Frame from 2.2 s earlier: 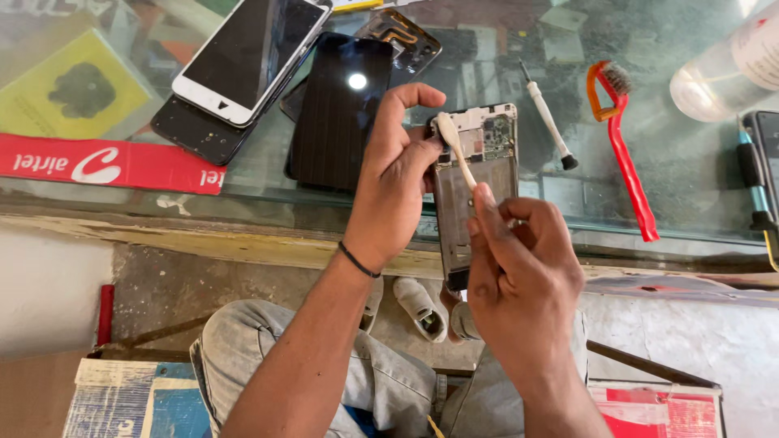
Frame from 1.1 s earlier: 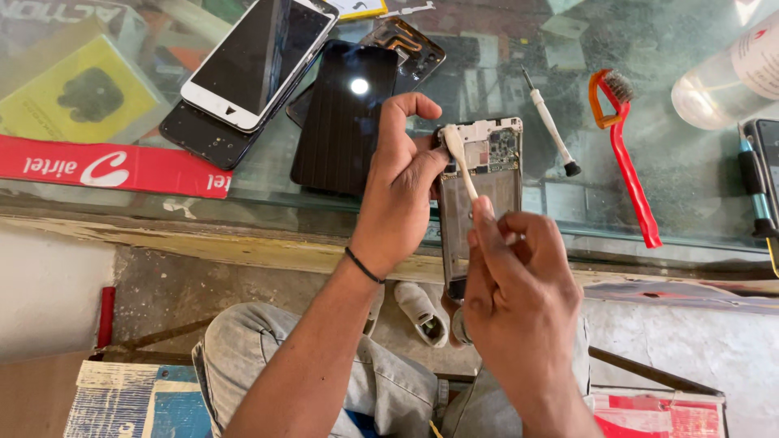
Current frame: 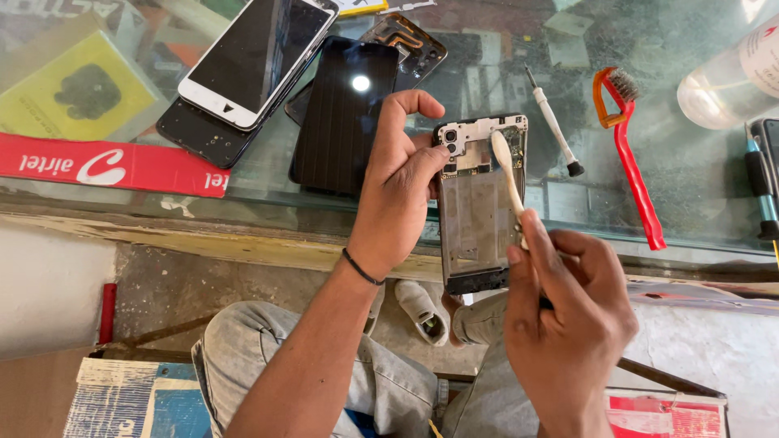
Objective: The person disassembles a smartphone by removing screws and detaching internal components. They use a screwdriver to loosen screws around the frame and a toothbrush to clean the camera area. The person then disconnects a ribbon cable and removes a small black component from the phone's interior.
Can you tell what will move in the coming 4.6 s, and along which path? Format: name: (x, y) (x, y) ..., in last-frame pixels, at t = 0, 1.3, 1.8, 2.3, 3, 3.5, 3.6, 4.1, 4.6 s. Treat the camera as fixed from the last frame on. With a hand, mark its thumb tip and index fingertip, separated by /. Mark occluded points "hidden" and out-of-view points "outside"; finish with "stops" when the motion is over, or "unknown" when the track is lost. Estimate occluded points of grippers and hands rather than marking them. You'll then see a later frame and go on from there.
opened smartphone frame with exposed circuit board: (482, 204) (460, 186) (446, 174) (430, 173) (448, 199) (424, 206) (420, 207) (399, 191) (388, 169)
white toothbrush with blue grip: (519, 206) (482, 189) (509, 130) (461, 105) stops
white precision screwdriver with black cap: (554, 124) (554, 124) (554, 124) (554, 124) (554, 124) (501, 109) (517, 94) (462, 276) (444, 209)
left hand: (441, 150)/(437, 112) (429, 145)/(427, 103) (418, 133)/(424, 95) (408, 134)/(414, 100) (426, 159)/(440, 139) (403, 162)/(420, 129) (400, 164)/(417, 132) (375, 155)/(394, 120) (367, 134)/(388, 103)
right hand: (520, 247)/(532, 210) (474, 229)/(489, 192) (516, 156)/(525, 137) (424, 161)/(450, 109) (514, 165)/(537, 121) (510, 135)/(524, 128) (526, 129)/(536, 129) (459, 257)/(486, 254) (428, 177)/(445, 178)

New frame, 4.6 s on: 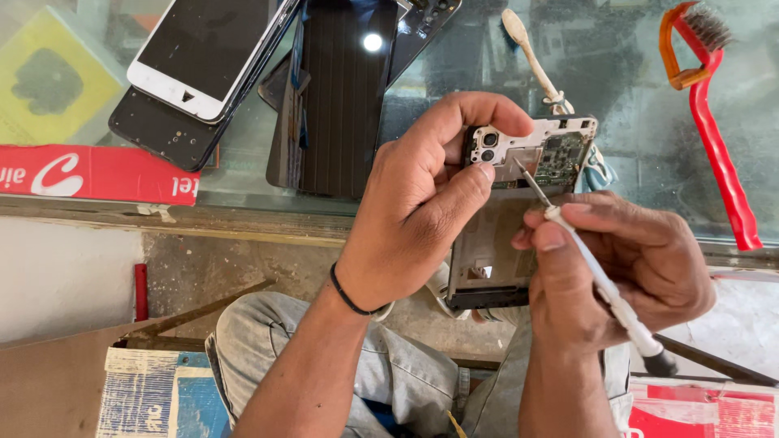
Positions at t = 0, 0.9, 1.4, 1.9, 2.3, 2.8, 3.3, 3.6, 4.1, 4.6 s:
opened smartphone frame with exposed circuit board: (515, 214) (532, 190) (568, 208) (578, 225) (575, 230) (569, 231) (570, 236) (576, 239) stops
white precision screwdriver with black cap: (593, 265) (591, 228) (632, 248) (650, 266) (641, 266) (631, 269) (642, 285) (651, 290) (641, 275) (648, 274)
left hand: (485, 169)/(516, 128) (508, 146)/(537, 116) (543, 162)/(572, 128) (550, 178)/(582, 146) (550, 177)/(584, 143) (541, 182)/(577, 143) (548, 184)/(579, 154) (553, 185)/(587, 152) stops
right hand: (565, 221)/(585, 220) (554, 190)/(578, 196) (585, 200)/(609, 209) (600, 215)/(627, 224) (590, 208)/(618, 213) (585, 210)/(613, 219) (591, 220)/(614, 234) (600, 221)/(626, 236) (596, 220)/(625, 226) (608, 219)/(636, 229)

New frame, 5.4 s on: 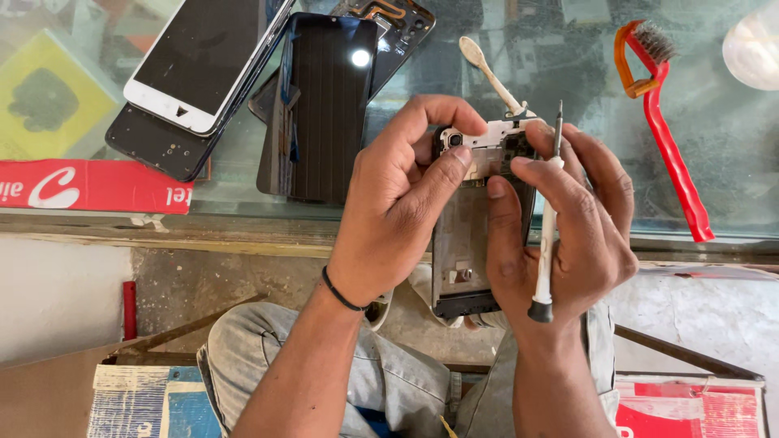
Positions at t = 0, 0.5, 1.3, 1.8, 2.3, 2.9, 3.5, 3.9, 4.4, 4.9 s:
opened smartphone frame with exposed circuit board: (484, 217) (470, 209) (445, 205) (459, 202) (475, 205) (479, 204) (488, 200) (487, 202) (486, 193) (486, 190)
white toothbrush with blue grip: (517, 109) (517, 109) (517, 109) (517, 109) (517, 109) (507, 107) (551, 87) stops
white precision screwdriver with black cap: (549, 215) (612, 205) (573, 178) (604, 180) (704, 142) (658, 119) stops
left hand: (466, 147)/(473, 122) (443, 143)/(461, 117) (428, 131)/(438, 105) (458, 124)/(468, 109) (471, 127)/(481, 111) (477, 129)/(487, 112) (490, 123)/(498, 107) (494, 118)/(498, 108) (487, 110)/(493, 102) (487, 106)/(492, 97)
right hand: (501, 174)/(521, 163) (556, 141)/(596, 133) (499, 118)/(539, 121) (516, 121)/(554, 115) (649, 170)/(655, 203) (550, 144)/(567, 117) (547, 152)/(564, 120) (530, 117)/(533, 103) (528, 106)/(534, 92) (524, 105)/(528, 89)

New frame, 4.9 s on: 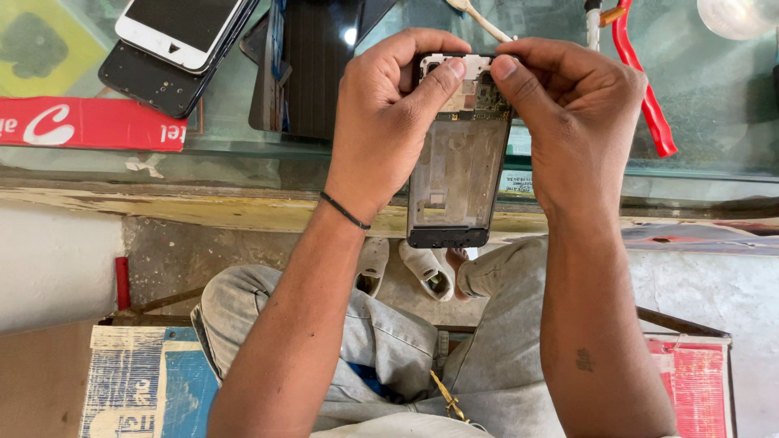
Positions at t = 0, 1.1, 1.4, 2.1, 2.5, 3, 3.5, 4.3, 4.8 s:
opened smartphone frame with exposed circuit board: (459, 152) (465, 163) (465, 162) (475, 169) (496, 141) (497, 108) (498, 98) (494, 92) (496, 82)
white precision screwdriver with black cap: (593, 36) (593, 36) (593, 36) (593, 36) (593, 36) (593, 36) (593, 36) (628, 72) (708, 64)
left hand: (460, 59)/(466, 52) (464, 72)/(470, 62) (464, 71)/(467, 63) (473, 72)/(473, 65) (489, 51)/(486, 54) (462, 37)/(476, 20) (452, 45)/(470, 14) (489, 71)/(489, 42) (487, 63)/(483, 30)
right hand: (498, 60)/(503, 44) (508, 201)/(526, 191) (490, 257)/(525, 219) (495, 263)/(522, 227) (523, 231)/(547, 200) (520, 203)/(556, 167) (523, 191)/(547, 162) (615, 101)/(634, 65) (698, 111)/(681, 81)

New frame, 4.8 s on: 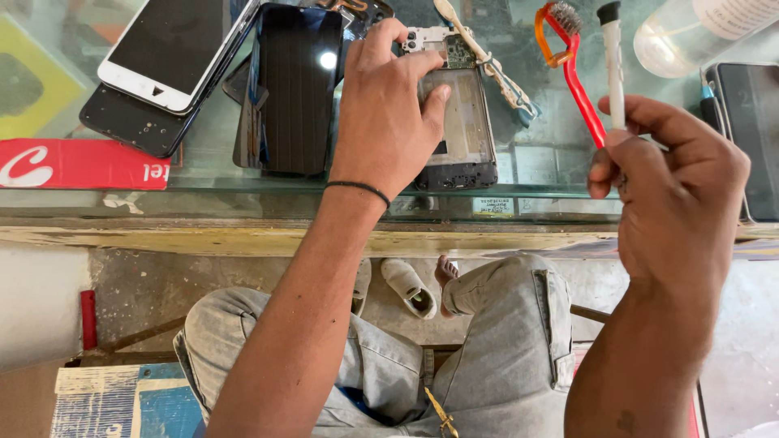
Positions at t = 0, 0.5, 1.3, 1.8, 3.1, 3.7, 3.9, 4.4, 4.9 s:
opened smartphone frame with exposed circuit board: (452, 109) (457, 101) (457, 93) stops
white precision screwdriver with black cap: (617, 102) (586, 54) (643, 56) (581, 82) (554, 99) (566, 91) (559, 96) (540, 104) (560, 95)
left hand: (442, 93)/(437, 64) (434, 89)/(443, 52) (447, 82)/(442, 37) (474, 142)/(449, 82) stops
right hand: (625, 136)/(609, 109) (544, 73)/(534, 65) (596, 71)/(596, 46) (529, 109)/(557, 65) (515, 128)/(528, 119) (517, 114)/(643, 21) (520, 114)/(593, 37) (495, 135)/(553, 49) (531, 104)/(603, 21)

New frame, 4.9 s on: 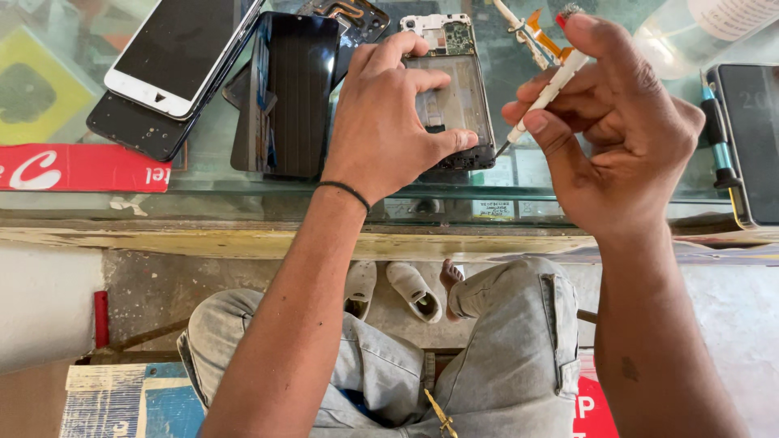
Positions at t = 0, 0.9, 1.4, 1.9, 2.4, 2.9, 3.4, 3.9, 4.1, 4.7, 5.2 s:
white precision screwdriver with black cap: (547, 97) (550, 104) (480, 86) (488, 69) (611, 100) (604, 97) (589, 96) (580, 90) (584, 90) (582, 95) (588, 92)
right hand: (521, 107)/(586, 23) (521, 119)/(571, 16) (487, 121)/(482, 90) (497, 91)/(505, 51) (572, 114)/(586, 96) (582, 102)/(639, 44) (561, 103)/(618, 46) (553, 103)/(612, 37) (560, 112)/(602, 79) (530, 122)/(582, 89) (538, 118)/(619, 92)

